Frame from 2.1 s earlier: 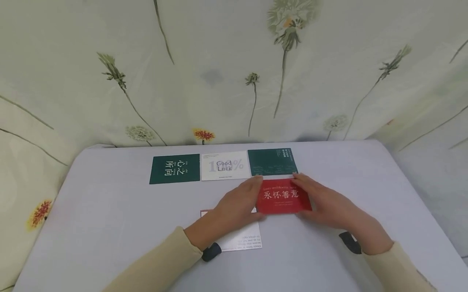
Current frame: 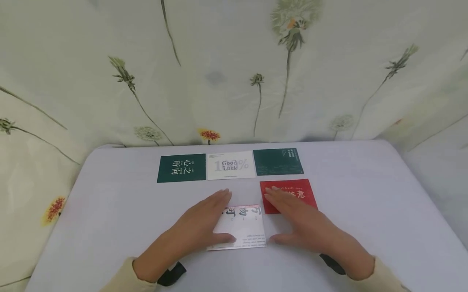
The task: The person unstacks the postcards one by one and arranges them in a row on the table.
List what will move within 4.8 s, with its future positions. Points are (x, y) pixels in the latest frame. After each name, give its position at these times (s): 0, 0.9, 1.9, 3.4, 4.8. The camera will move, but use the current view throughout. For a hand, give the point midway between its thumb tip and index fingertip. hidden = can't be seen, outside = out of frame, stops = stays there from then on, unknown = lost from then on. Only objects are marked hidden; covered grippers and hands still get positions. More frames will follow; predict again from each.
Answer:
white postcard with dark calligraphy: (236, 226) (234, 228) (233, 229) (233, 245) (232, 203)
left hand: (242, 214) (226, 229) (226, 230) (225, 244) (223, 206)
right hand: (275, 216) (261, 228) (261, 230) (263, 245) (260, 206)

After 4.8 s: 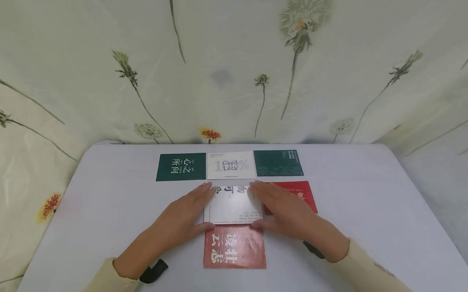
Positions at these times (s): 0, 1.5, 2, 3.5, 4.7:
orange-red postcard with large white characters: (234, 247) (234, 247) (234, 247) (234, 244) (228, 230)
left hand: (224, 207) (223, 202) (225, 230) (225, 243) (214, 229)
right hand: (260, 207) (258, 201) (261, 232) (260, 245) (251, 231)

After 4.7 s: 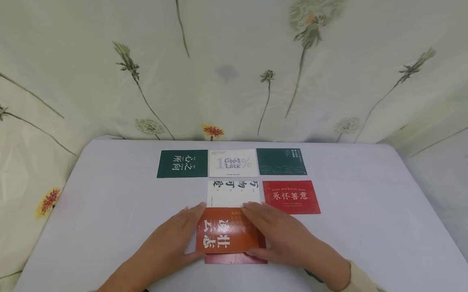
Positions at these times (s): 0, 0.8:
orange-red postcard with large white characters: (230, 230) (214, 217)
left hand: (215, 228) (199, 216)
right hand: (254, 231) (237, 218)

